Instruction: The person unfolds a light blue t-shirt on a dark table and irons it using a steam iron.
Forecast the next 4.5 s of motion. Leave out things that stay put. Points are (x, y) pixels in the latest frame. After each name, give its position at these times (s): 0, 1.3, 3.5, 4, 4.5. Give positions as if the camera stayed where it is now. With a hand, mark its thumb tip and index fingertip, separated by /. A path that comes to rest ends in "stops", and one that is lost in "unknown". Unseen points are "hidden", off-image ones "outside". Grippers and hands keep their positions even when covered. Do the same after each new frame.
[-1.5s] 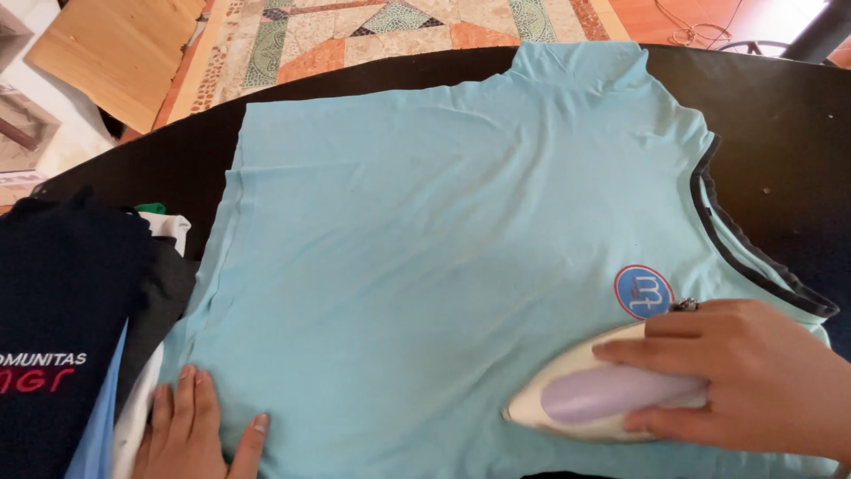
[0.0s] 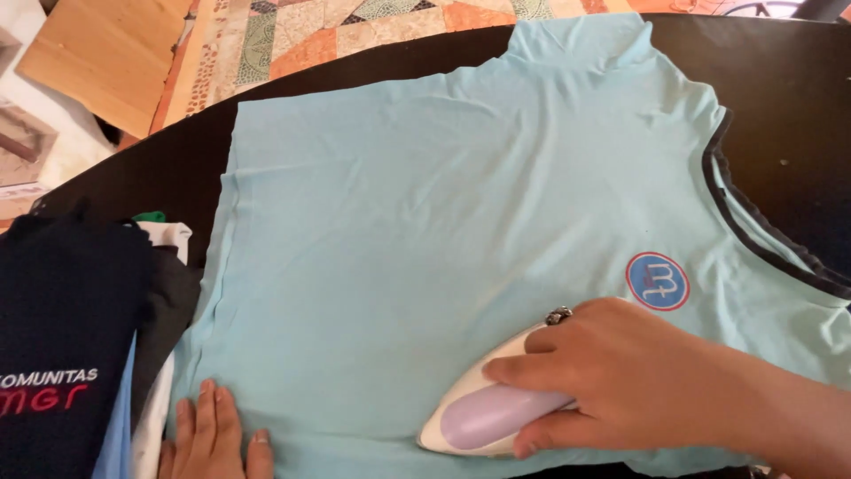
white and lilac steam iron: (512, 399) (538, 400) hidden hidden hidden
left hand: (260, 437)/(220, 389) (420, 476)/(336, 405) unknown
right hand: (517, 450)/(495, 380) (558, 448)/(521, 384) unknown

